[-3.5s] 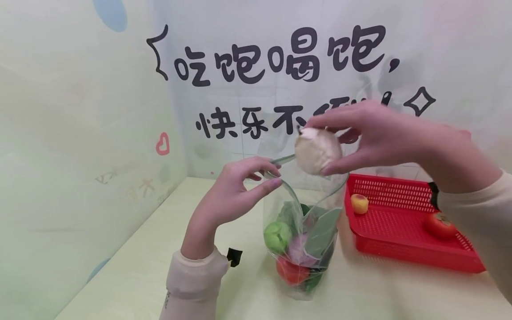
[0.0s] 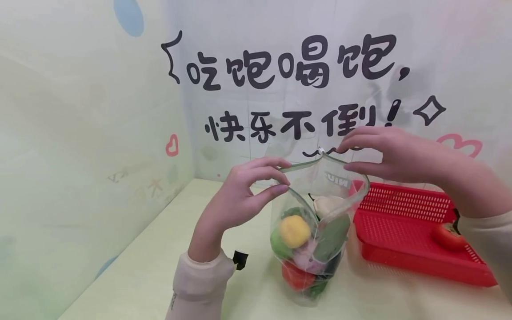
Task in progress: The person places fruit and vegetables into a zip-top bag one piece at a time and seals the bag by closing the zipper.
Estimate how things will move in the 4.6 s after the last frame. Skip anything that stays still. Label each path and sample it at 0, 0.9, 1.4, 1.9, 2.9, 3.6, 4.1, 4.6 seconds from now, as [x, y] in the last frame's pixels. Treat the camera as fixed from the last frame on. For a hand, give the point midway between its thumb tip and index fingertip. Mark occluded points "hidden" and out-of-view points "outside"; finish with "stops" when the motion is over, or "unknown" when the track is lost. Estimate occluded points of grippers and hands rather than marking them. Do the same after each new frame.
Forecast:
red tomato: [449, 236] [449, 236] hidden hidden [432, 167] [354, 175] [314, 208] [314, 208]
left hand: [280, 189] [281, 192] [279, 193] [280, 192] [283, 193] [287, 193] [289, 197] [292, 197]

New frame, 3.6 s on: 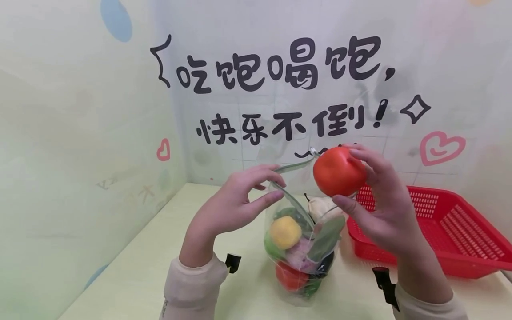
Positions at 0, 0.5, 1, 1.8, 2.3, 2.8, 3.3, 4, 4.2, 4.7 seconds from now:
clear zip-top bag: [306, 229] [306, 231] [302, 231] [299, 243] [302, 235] [316, 226] [317, 228] [324, 239] stops
white garlic bulb: [323, 210] [323, 210] [320, 214] [316, 222] [280, 211] [292, 207] [293, 210] [302, 224] stops
small yellow fruit: [286, 232] [286, 232] [286, 232] [299, 281] [331, 237] [348, 218] [349, 225] hidden hidden hidden
red tomato: [340, 172] [303, 207] [303, 207] [274, 251] [299, 238] [315, 231] [317, 238] [330, 257] stops
left hand: [276, 193] [279, 197] [281, 196] [271, 192] [250, 175] [255, 179] [257, 190] [289, 207] [292, 211] [289, 213]
right hand: [331, 177] [310, 186] [294, 235] [324, 314] [365, 189] [362, 168] [346, 184] [292, 205] [293, 208] [295, 211]

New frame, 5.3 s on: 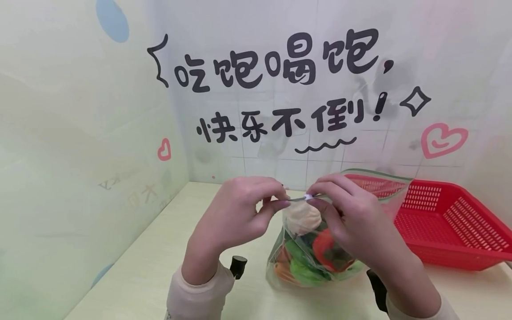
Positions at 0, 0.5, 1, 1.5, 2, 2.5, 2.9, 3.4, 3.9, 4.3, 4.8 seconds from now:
clear zip-top bag: [320, 232] [322, 233] [322, 234] [321, 233] [320, 231] [316, 231] [309, 227] [300, 232] [299, 247] [300, 242] [300, 238]
white garlic bulb: [302, 218] [303, 219] [303, 218] [302, 218] [299, 216] [293, 211] [283, 209] [275, 212] [269, 226] [277, 219] hidden
small yellow fruit: hidden hidden hidden hidden hidden [350, 229] [340, 226] [330, 229] [334, 245] [332, 236] [329, 214]
red tomato: [333, 250] [333, 252] [333, 254] [333, 253] [329, 245] [309, 241] [297, 239] [289, 244] [286, 262] [288, 246] [293, 214]
left hand: [280, 205] [289, 202] [292, 198] [289, 196] [272, 190] [248, 177] [236, 174] [225, 175] [220, 176] [237, 169] [247, 169]
right hand: [300, 202] [300, 202] [301, 200] [300, 200] [308, 195] [337, 181] [361, 175] [363, 178] [367, 181] [356, 176] [347, 175]

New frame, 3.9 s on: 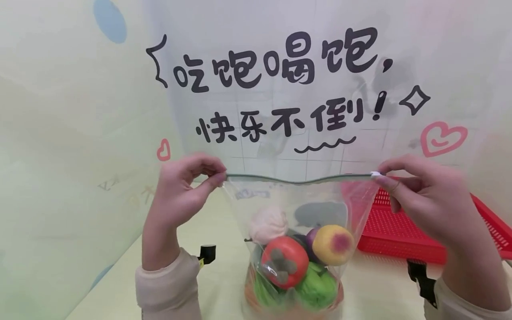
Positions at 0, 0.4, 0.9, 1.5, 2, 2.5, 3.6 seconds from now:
clear zip-top bag: [298, 246] [300, 242] [300, 238] [297, 236] [298, 235] [299, 235] [296, 231]
white garlic bulb: [268, 226] [276, 219] hidden hidden hidden hidden hidden
small yellow fruit: [334, 244] [331, 235] [328, 214] [314, 198] stops
red tomato: [285, 262] [287, 246] [292, 214] [289, 196] stops
left hand: [218, 176] [236, 169] [246, 169] [271, 195] [290, 223] stops
right hand: [366, 180] [356, 176] [346, 174] [306, 206] [283, 234] [286, 232] [287, 230]

